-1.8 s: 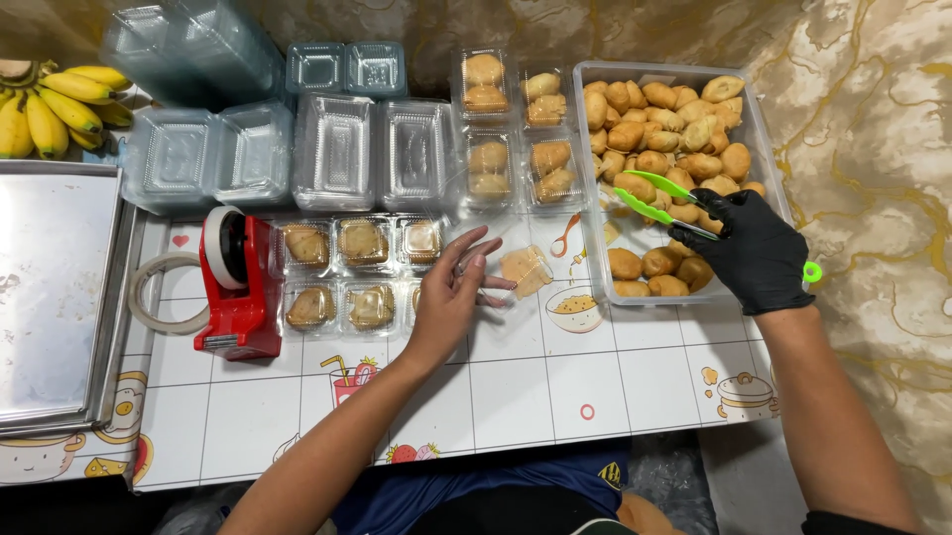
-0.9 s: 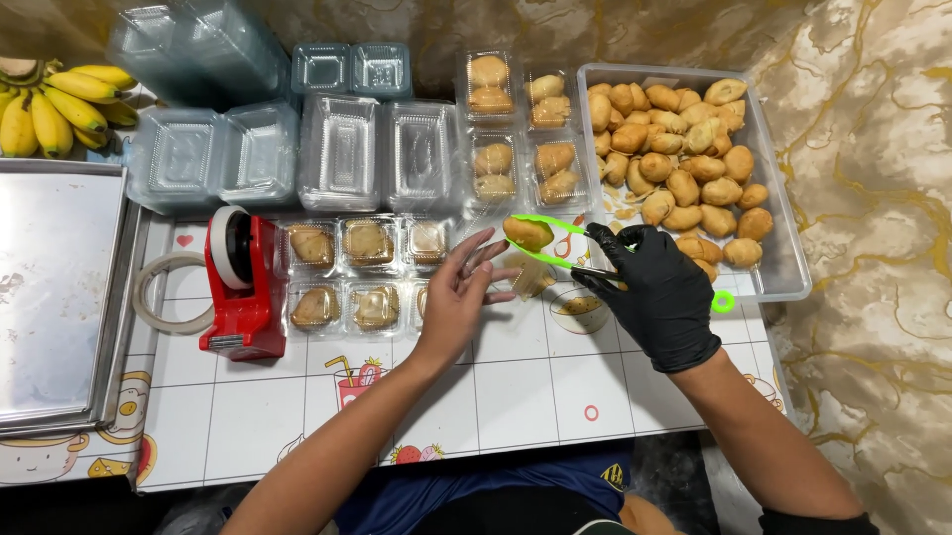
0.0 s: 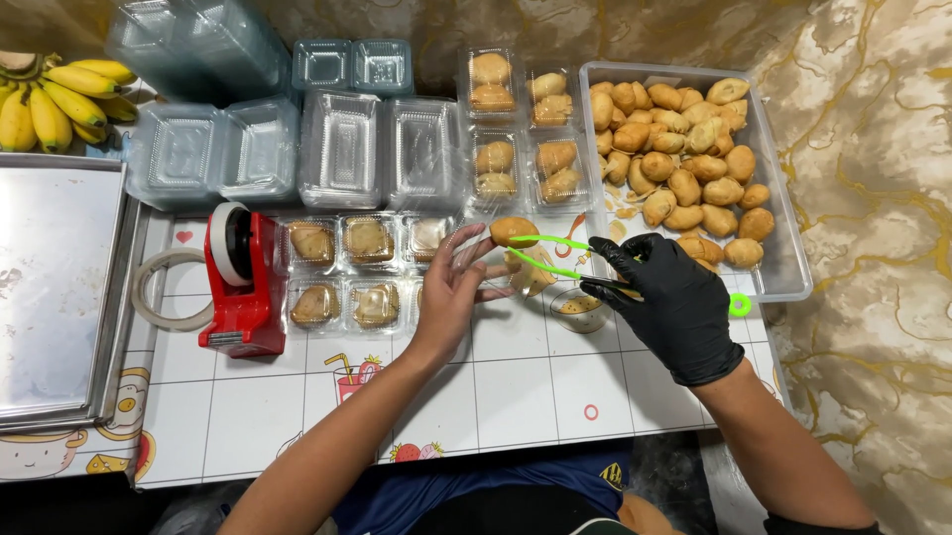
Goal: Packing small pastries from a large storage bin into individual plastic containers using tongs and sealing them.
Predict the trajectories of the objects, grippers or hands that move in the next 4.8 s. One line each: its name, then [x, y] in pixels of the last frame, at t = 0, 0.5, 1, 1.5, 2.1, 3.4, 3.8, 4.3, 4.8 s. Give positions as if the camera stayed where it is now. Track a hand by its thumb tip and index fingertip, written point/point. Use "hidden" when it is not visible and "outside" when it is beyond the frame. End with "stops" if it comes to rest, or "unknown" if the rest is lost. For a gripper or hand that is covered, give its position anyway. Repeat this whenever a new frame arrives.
green tongs: [602, 267] [598, 273] [606, 262] [739, 267] [721, 227] [720, 259] [742, 223] [772, 240] [739, 229]
golden oval pastry: [627, 264] [627, 264] [627, 264] [627, 264] [623, 218] [623, 194] stops
golden oval pastry: [634, 289] [634, 289] [634, 289] [634, 289] [634, 289] [625, 285] [610, 215] stops
right hand: [599, 287]/[598, 244] [594, 293]/[590, 254] [606, 280]/[602, 238] [725, 294]/[723, 242] [689, 249]/[698, 205] [688, 295]/[686, 247] [716, 254]/[721, 201] [763, 274]/[751, 226] [726, 256]/[726, 226]

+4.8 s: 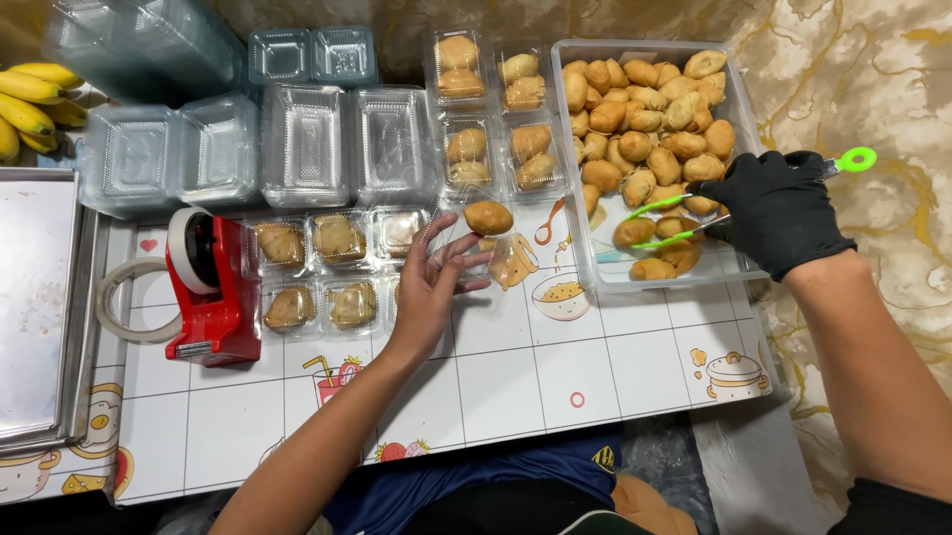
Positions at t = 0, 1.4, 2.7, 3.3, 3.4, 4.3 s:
green tongs: [721, 205] [745, 210] [725, 211] [712, 213] [704, 212] [775, 204]
golden oval pastry: [634, 232] [615, 204] stops
golden oval pastry: [680, 254] [680, 254] [680, 254] [639, 267] [640, 268] [632, 233]
right hand: [710, 233]/[708, 203] [761, 218]/[704, 213] [732, 216]/[678, 215] [713, 215]/[664, 213] [703, 216]/[661, 219] [794, 218]/[748, 181]

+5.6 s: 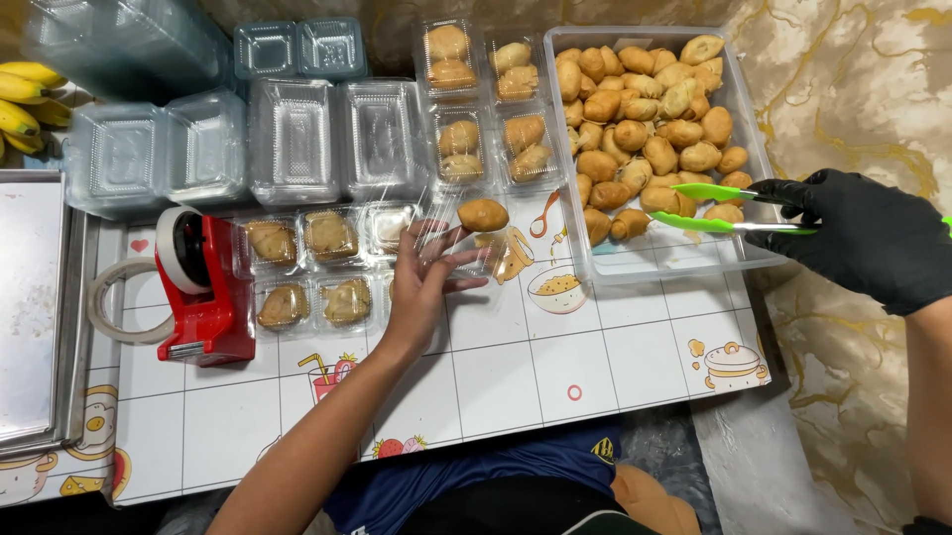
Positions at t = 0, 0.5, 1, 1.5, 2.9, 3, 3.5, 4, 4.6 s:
green tongs: [759, 211] [608, 250] [571, 263] [608, 252] [579, 259] [593, 241] [681, 185] [685, 195] [687, 203]
clear plastic clamshell container: [452, 235] [458, 236] [455, 238] [459, 240] [470, 246] [469, 246] [468, 244] [469, 245] [481, 255]
golden oval pastry: [482, 214] [493, 221] [489, 220] [494, 226] [508, 238] [508, 238] [505, 237] [506, 238] [517, 248]
golden oval pastry: [668, 204] [512, 247] [481, 257] [481, 260] [491, 271] [489, 270] [483, 268] [483, 268] [494, 275]
left hand: [451, 251]/[430, 221] [454, 256]/[448, 232] [442, 257]/[443, 234] [445, 252]/[448, 235] [457, 259]/[463, 244] [457, 258]/[463, 241] [448, 250]/[460, 235] [448, 250]/[459, 233] [414, 244]/[472, 221]
right hand: [743, 232]/[751, 192] [616, 279]/[601, 221] [568, 296]/[555, 229] [614, 275]/[597, 217] [580, 272]/[562, 229] [605, 260]/[590, 209] [670, 210]/[684, 159] [662, 228]/[695, 167] [554, 220]/[550, 185]

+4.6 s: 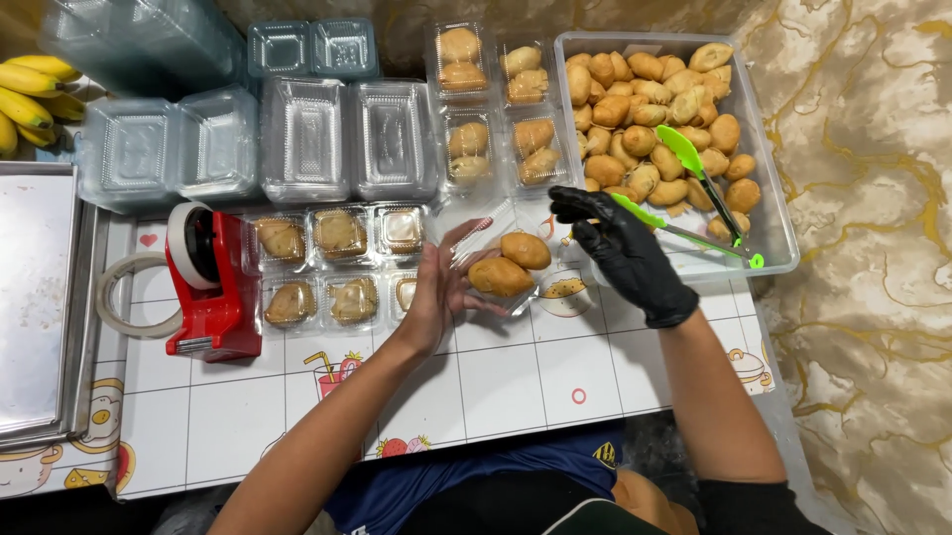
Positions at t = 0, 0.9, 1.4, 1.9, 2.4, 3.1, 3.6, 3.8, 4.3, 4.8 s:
clear plastic clamshell container: [488, 256] [497, 252] [506, 260] [505, 264] stops
golden oval pastry: [524, 250] [499, 233] [510, 242] stops
strip of clear tape: hidden hidden hidden hidden hidden hidden hidden [195, 358] [202, 380] [203, 389]
left hand: [423, 244]/[479, 222] [468, 250]/[460, 227] [482, 265]/[476, 255] [479, 267]/[475, 268] [266, 325]/[269, 338] [195, 338]/[203, 337] [183, 342]/[190, 350] [186, 371]/[198, 379] [200, 410]/[206, 420] [209, 396]/[211, 402]
right hand: [562, 222]/[558, 188] [494, 269]/[515, 200] [485, 269]/[510, 216] [484, 272]/[505, 219] [484, 273]/[503, 218] [502, 273]/[510, 220] [501, 275]/[507, 222] stops

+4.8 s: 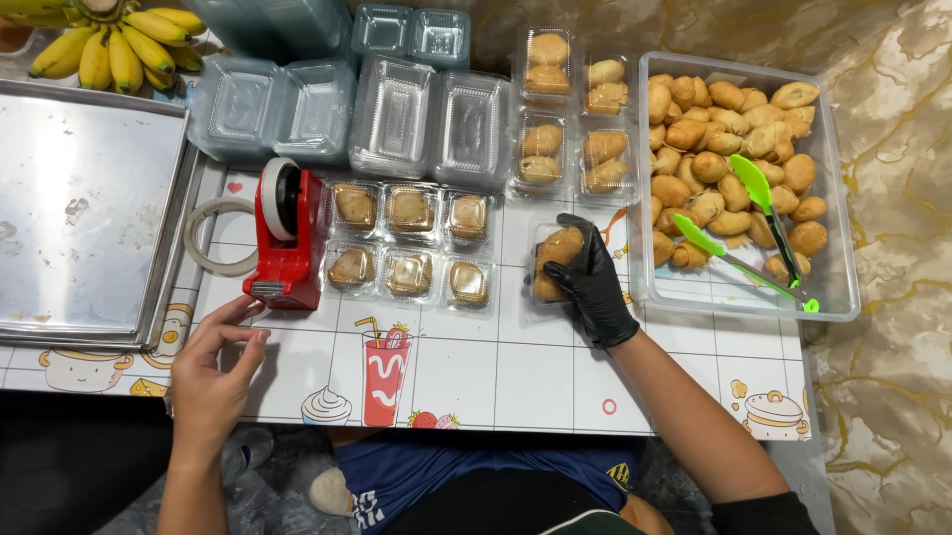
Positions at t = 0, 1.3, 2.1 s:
strip of clear tape: [260, 327] [349, 321] [530, 247]
left hand: [264, 334]/[264, 340] [335, 295]/[330, 310] [529, 250]/[517, 266]
right hand: [544, 267]/[560, 222] [539, 262]/[560, 217] [558, 250]/[567, 214]

